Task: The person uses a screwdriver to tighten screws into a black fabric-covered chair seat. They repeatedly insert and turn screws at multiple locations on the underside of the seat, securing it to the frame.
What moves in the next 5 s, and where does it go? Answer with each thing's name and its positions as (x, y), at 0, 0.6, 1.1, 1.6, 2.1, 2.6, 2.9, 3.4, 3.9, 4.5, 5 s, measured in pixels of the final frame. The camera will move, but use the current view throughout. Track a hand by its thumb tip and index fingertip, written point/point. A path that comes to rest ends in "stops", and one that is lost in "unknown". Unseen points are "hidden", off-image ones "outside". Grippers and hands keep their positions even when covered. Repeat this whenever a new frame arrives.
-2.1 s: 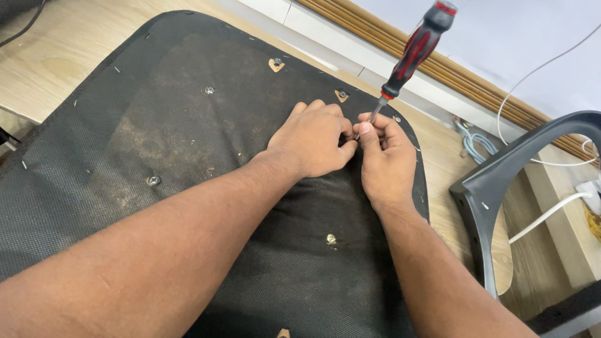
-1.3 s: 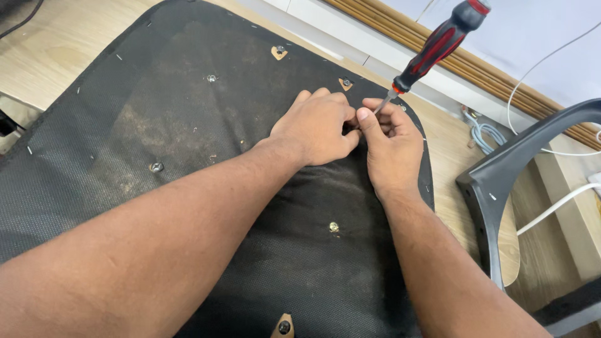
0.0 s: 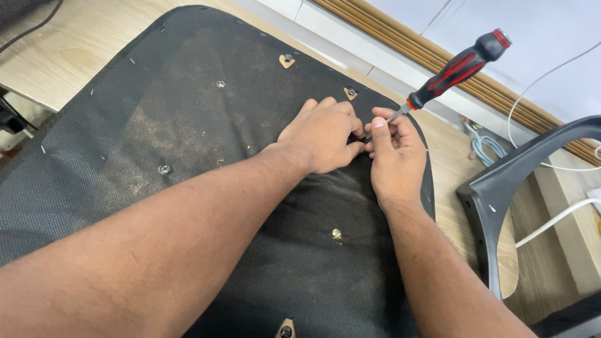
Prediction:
red and black screwdriver: (443, 82) (458, 96) (463, 122) (464, 130) (472, 136) (419, 173) (422, 170) (421, 168) (421, 167) (406, 169) (405, 169)
right hand: (377, 120)/(374, 113) (386, 116)/(377, 117) (384, 117)/(374, 123) (393, 115)/(379, 120) (400, 115)/(383, 119) (390, 115)/(377, 124) (395, 114)/(378, 130) (398, 113)/(380, 130) (390, 113)/(374, 133) (380, 118)/(370, 137) (383, 116)/(374, 134)

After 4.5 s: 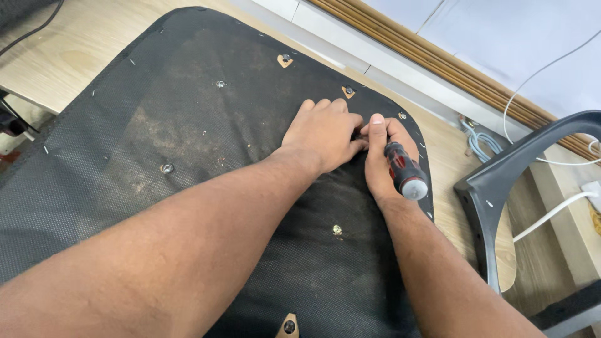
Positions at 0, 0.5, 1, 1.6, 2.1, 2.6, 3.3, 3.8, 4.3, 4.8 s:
red and black screwdriver: (402, 166) (401, 166) (400, 168) (392, 167) (391, 167) (396, 164) (386, 159) (396, 163) (393, 165) (389, 164)

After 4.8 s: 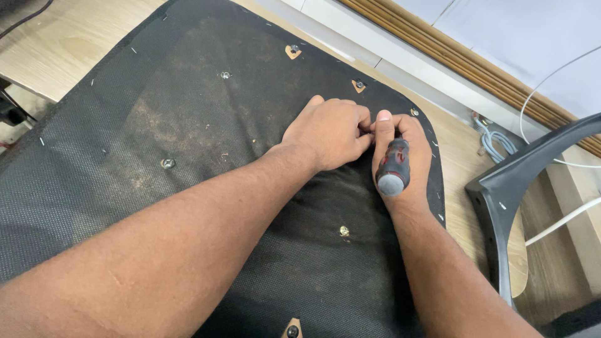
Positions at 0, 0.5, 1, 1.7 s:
red and black screwdriver: (394, 163) (371, 152) (356, 144) (343, 132)
left hand: (371, 138)/(362, 136) (372, 138)/(361, 135) (375, 145)/(364, 134) (387, 129)/(375, 121)
right hand: (381, 115)/(377, 130) (377, 117)/(380, 132) (383, 126)/(395, 119) (386, 125)/(403, 114)

